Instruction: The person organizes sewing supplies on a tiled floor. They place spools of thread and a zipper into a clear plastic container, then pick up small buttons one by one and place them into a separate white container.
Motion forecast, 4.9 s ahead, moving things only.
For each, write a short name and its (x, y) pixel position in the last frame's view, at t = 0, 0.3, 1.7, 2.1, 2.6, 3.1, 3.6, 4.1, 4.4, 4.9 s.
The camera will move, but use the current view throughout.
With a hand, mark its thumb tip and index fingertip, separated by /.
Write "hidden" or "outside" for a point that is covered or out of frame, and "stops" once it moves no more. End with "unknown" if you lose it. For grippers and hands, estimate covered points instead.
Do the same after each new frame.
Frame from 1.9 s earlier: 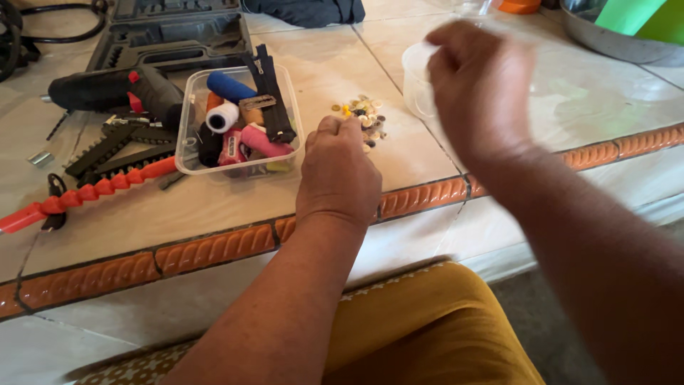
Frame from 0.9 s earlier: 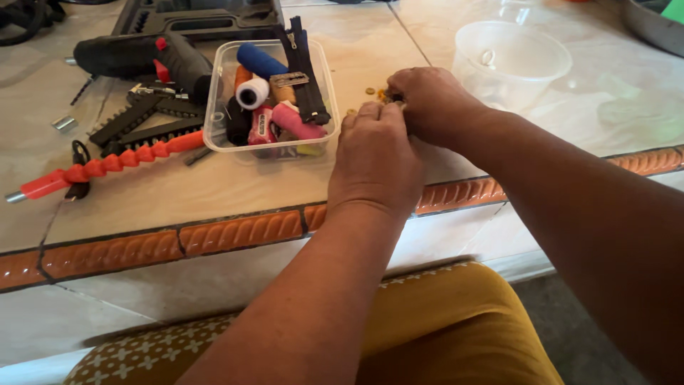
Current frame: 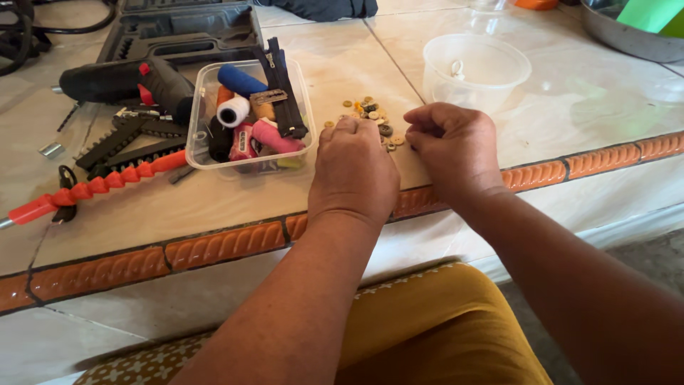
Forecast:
small cream button: (398, 140) (398, 140) (398, 140) (398, 140) (395, 142) (393, 144) (405, 135) (488, 36) hidden hidden
left hand: (377, 149)/(370, 134) (380, 144)/(378, 139) (398, 150)/(387, 147) (372, 153)/(374, 141) (376, 149)/(373, 135) (374, 149)/(374, 135) (376, 150)/(373, 134) (365, 153)/(370, 136) (366, 149)/(371, 132) (374, 151)/(372, 137)
right hand: (410, 135)/(408, 119) (416, 109)/(417, 99) (411, 142)/(419, 139) (480, 51)/(494, 48) (397, 142)/(399, 126) (395, 147)/(401, 141) (404, 130)/(415, 136) (500, 26)/(495, 34) (414, 112)/(415, 103) (386, 155)/(392, 146)

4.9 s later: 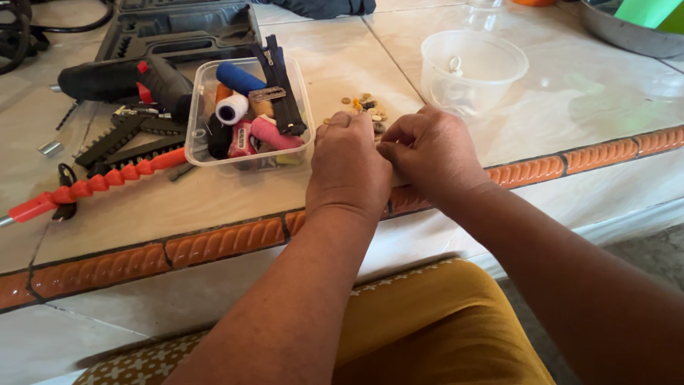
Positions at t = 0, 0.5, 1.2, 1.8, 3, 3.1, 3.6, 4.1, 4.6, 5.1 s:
small grey-brown button: hidden hidden hidden (378, 129) hidden hidden (490, 33) hidden hidden hidden
left hand: (370, 148)/(367, 133) (368, 146)/(368, 132) (384, 138)/(379, 124) (352, 144)/(335, 77) (366, 138)/(353, 97) (370, 136)/(354, 98) (351, 145)/(344, 93) (359, 137)/(337, 85) (367, 143)/(338, 90) (353, 141)/(342, 85)
right hand: (382, 151)/(388, 142) (390, 139)/(400, 141) (399, 125)/(408, 131) (460, 52)/(463, 49) (380, 138)/(392, 148) (380, 138)/(393, 148) (503, 24)/(509, 43) (371, 154)/(372, 141) (372, 141)/(381, 142) (431, 72)/(433, 82)

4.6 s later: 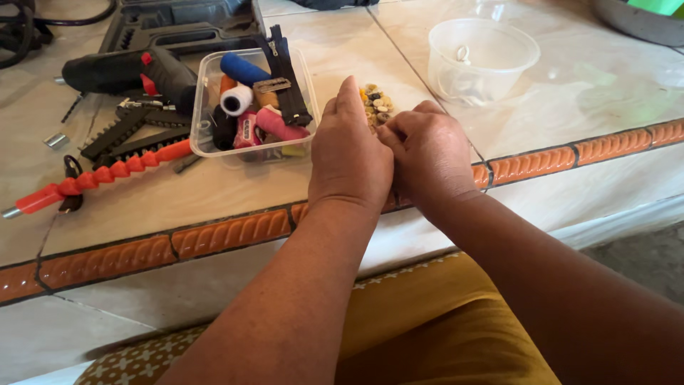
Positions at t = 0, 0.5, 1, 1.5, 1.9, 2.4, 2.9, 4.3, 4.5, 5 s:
left hand: (375, 134)/(345, 80) (361, 133)/(350, 74) (361, 131)/(343, 75) (367, 133)/(343, 78) (379, 127)/(346, 75) (375, 128)/(355, 83) (372, 133)/(359, 84) (377, 132)/(362, 91) stops
right hand: (380, 132)/(389, 134) (443, 60)/(444, 70) (419, 59)/(410, 46) (354, 108)/(355, 108) (400, 124)/(401, 109) (388, 131)/(393, 121) (394, 114)/(395, 110) (398, 123)/(410, 121) (396, 123)/(407, 124) (408, 112)/(418, 122)

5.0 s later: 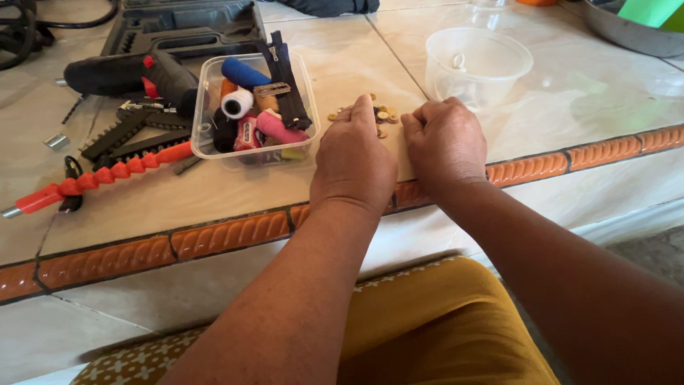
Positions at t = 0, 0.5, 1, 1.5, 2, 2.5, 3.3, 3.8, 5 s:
right hand: (405, 117)/(415, 126) (410, 121)/(419, 132) (486, 22)/(494, 37) (401, 92)/(378, 74) (410, 117)/(394, 80) (403, 138)/(403, 100) (433, 72)/(423, 58) (390, 126)/(395, 119) (416, 83)/(417, 89)

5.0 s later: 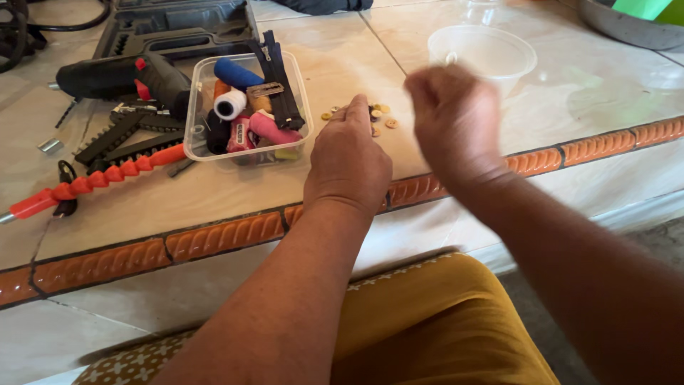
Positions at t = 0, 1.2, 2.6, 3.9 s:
right hand: (411, 82)/(413, 88) (386, 129)/(398, 124) (377, 131)/(386, 121) (385, 130)/(395, 136)

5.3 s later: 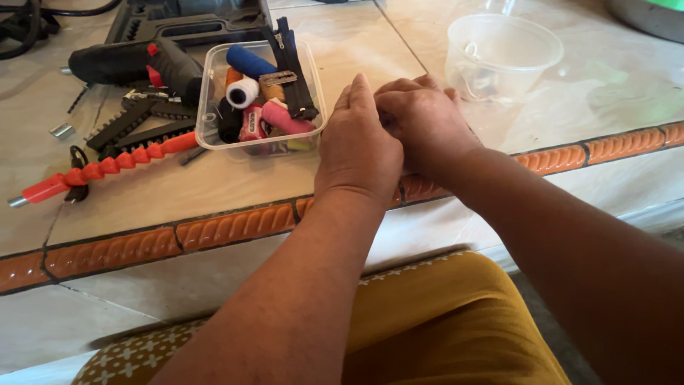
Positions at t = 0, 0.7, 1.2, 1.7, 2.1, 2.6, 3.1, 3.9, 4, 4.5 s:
left hand: (378, 121)/(355, 76) (384, 120)/(359, 79) (385, 120)/(372, 82) (374, 128)/(367, 81) (376, 129)/(368, 84) (385, 124)/(368, 86) (387, 123)/(367, 85) stops
right hand: (383, 129)/(372, 112) (391, 117)/(393, 104) (392, 109)/(395, 104) (498, 17)/(502, 4) (428, 89)/(434, 78) (405, 117)/(413, 114) (408, 118)/(419, 119) (481, 21)/(491, 21) (510, 12)/(519, 13) (400, 107)/(409, 94)

